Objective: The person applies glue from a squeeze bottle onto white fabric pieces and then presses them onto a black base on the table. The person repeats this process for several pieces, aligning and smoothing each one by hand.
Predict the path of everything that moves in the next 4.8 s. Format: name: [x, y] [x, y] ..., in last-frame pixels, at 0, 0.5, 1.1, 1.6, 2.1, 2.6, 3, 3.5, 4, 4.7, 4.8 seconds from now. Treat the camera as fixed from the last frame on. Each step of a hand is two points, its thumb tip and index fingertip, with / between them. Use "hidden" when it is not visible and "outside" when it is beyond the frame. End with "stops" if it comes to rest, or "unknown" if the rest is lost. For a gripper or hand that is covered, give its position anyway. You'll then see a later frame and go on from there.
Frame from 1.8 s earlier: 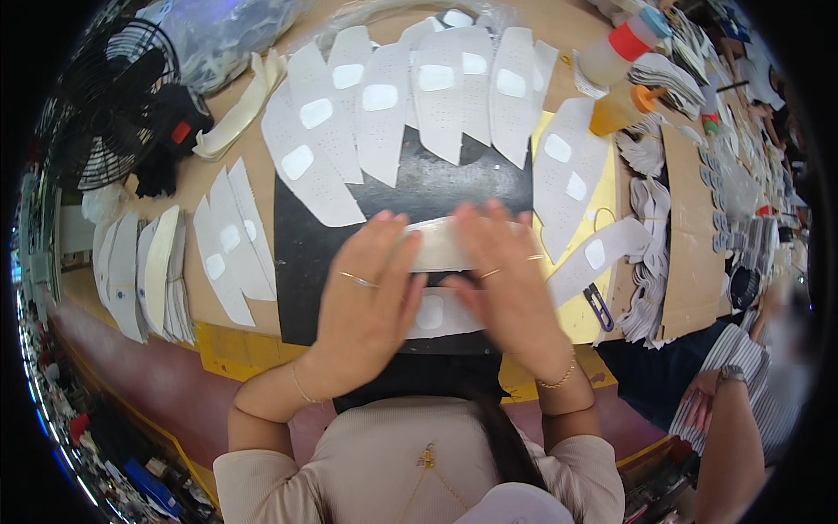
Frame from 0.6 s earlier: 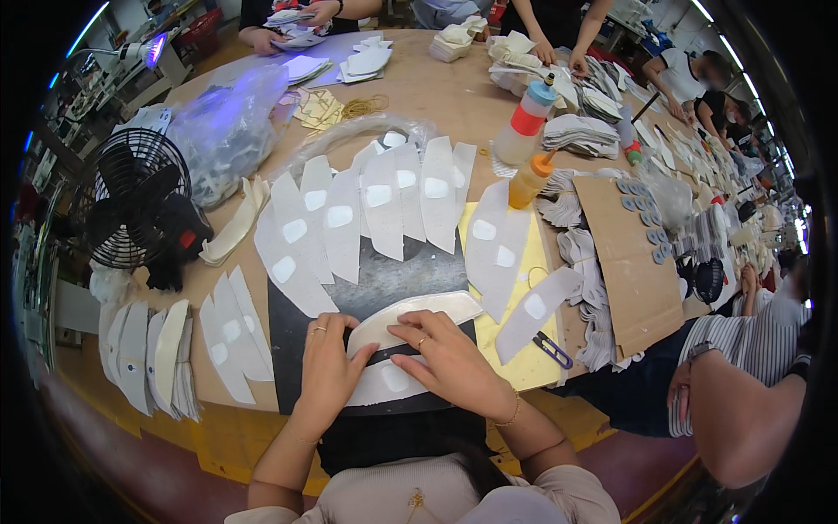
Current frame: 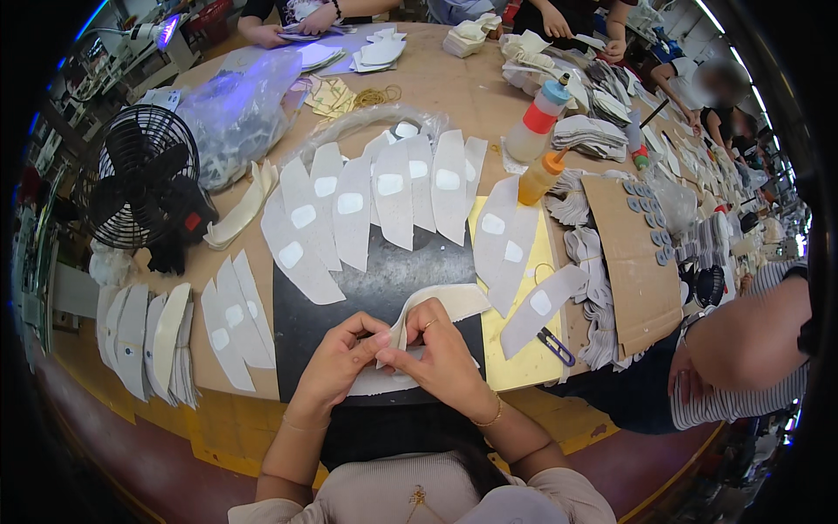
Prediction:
cream-lined white fabric piece: [393, 335] [398, 325] [271, 308] [177, 317] [169, 338] stops
cream adhesive strip: [432, 297] [444, 303] [606, 320] [545, 284] [521, 269] [515, 276] [519, 282] [521, 286] [497, 314] [411, 313] [412, 302]
white fabric piece with patch: [351, 214] [351, 214] [351, 214] [351, 214] [351, 214] [352, 211] [350, 199] [397, 287] [432, 290] [398, 280] [398, 280]
left hand: [382, 330]/[387, 335] [378, 323]/[381, 317] [225, 338]/[227, 324] [185, 337]/[163, 326] [357, 208]/[330, 189] [356, 197]/[334, 175] [342, 181]/[339, 168] [398, 268]/[408, 258] [427, 283]/[440, 255] [351, 312]/[348, 322] [352, 306]/[347, 320]
right hand: [382, 352]/[412, 338] [433, 331]/[443, 334] [656, 317]/[627, 298] [565, 298]/[585, 237] [541, 312]/[569, 241] [536, 310]/[560, 245] [534, 315]/[562, 250] [535, 316]/[560, 252] [507, 325]/[517, 263] [470, 304]/[474, 315] [469, 296]/[476, 308]

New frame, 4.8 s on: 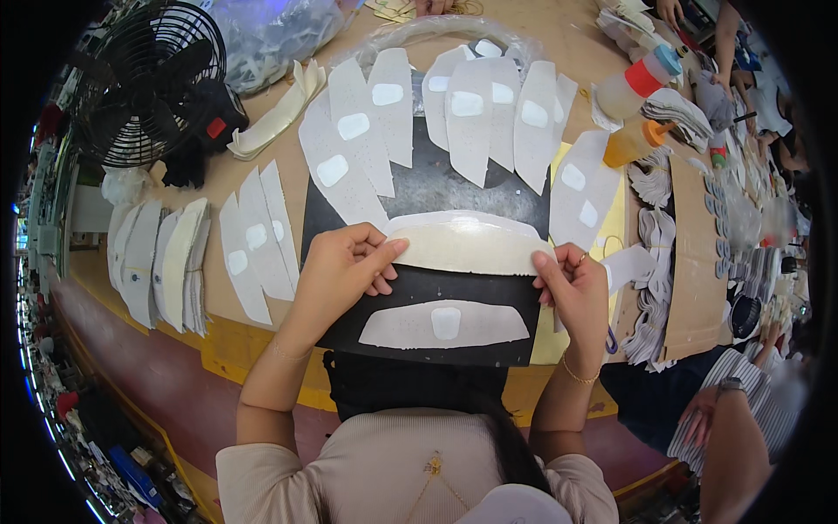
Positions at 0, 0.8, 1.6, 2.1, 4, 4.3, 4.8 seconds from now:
cream adhesive strip: [469, 248] [462, 237] [462, 238] [489, 232] [413, 255] [374, 257] [395, 256]
left hand: [400, 243]/[390, 257] [404, 239]/[387, 254] [402, 239]/[384, 252] [430, 269]/[429, 215] [324, 254]/[327, 238] [275, 260]/[273, 241] [284, 261]/[281, 241]
right hand: [536, 255]/[537, 268] [531, 242]/[539, 257] [530, 242]/[540, 256] [461, 275]/[466, 223] [258, 504]/[235, 493] [252, 507]/[229, 495] [248, 507]/[225, 494]

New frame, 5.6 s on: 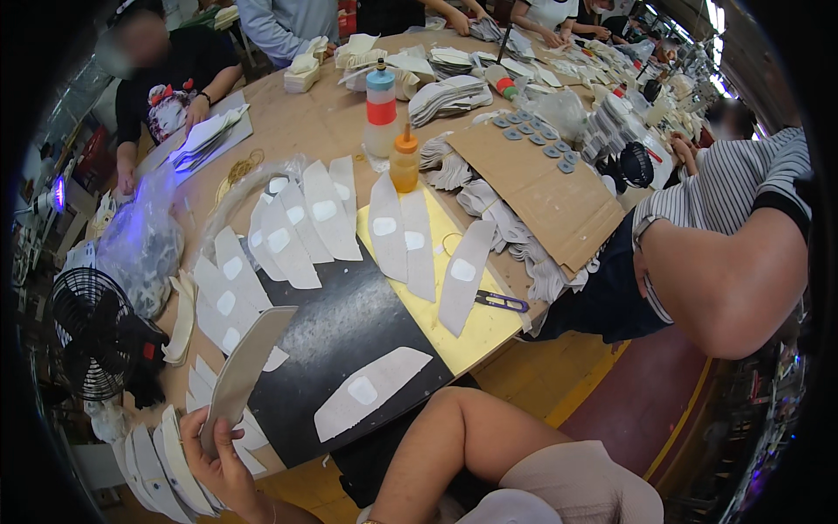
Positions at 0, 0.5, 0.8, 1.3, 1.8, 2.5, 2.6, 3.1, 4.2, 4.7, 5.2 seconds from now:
cream adhesive strip: [244, 371] [245, 376] [193, 400] [178, 450] [174, 438] [180, 459] stops
stack of cream adhesive strips: [181, 318] [181, 318] [181, 318] [181, 318] [181, 318] [187, 296] [185, 295] [192, 315] [242, 331] [165, 345] [160, 330]
cream adhesive strip: hidden hidden hidden hidden hidden hidden hidden hidden [331, 362] [359, 289] [371, 293]
left hand: [218, 420]/[208, 409] [218, 426]/[205, 414] [181, 467]/[161, 458] [180, 487]/[173, 483] [177, 444]/[162, 442] [200, 312]/[184, 303] [198, 316]/[184, 301] [190, 368]/[173, 329] [234, 326]/[242, 316] [131, 391]/[154, 365] [165, 354]/[158, 336]
right hand: outside outside outside outside [367, 441]/[369, 429] [372, 420]/[374, 413] [362, 424]/[364, 415] [324, 377]/[305, 338] [367, 360]/[351, 357] [395, 263]/[392, 248] [402, 263]/[399, 252]

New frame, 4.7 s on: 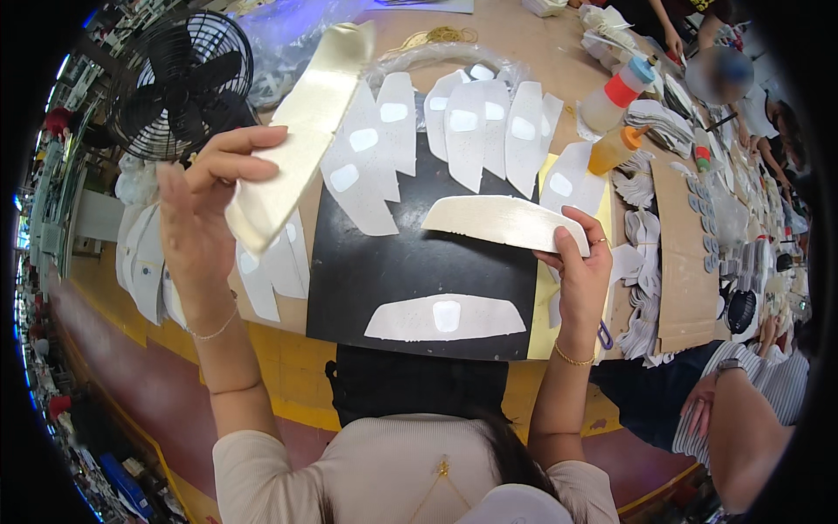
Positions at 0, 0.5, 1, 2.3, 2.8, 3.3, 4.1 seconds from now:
stack of cream adhesive strips: [301, 135] [269, 122] [287, 154] stops
cream adhesive strip: [505, 221] [506, 231] [545, 237] [443, 322] stops
left hand: [200, 165]/[256, 150] [255, 149]/[258, 127] [372, 225]/[372, 194] [388, 319]/[377, 334] [388, 320]/[375, 334] [381, 323]/[360, 321] [405, 373]/[391, 310]
right hand: [561, 227]/[563, 212] [561, 231]/[560, 219] [612, 252]/[612, 232] [508, 320]/[520, 291] [507, 318]/[520, 289] [506, 322]/[516, 287] [467, 359]/[480, 304]

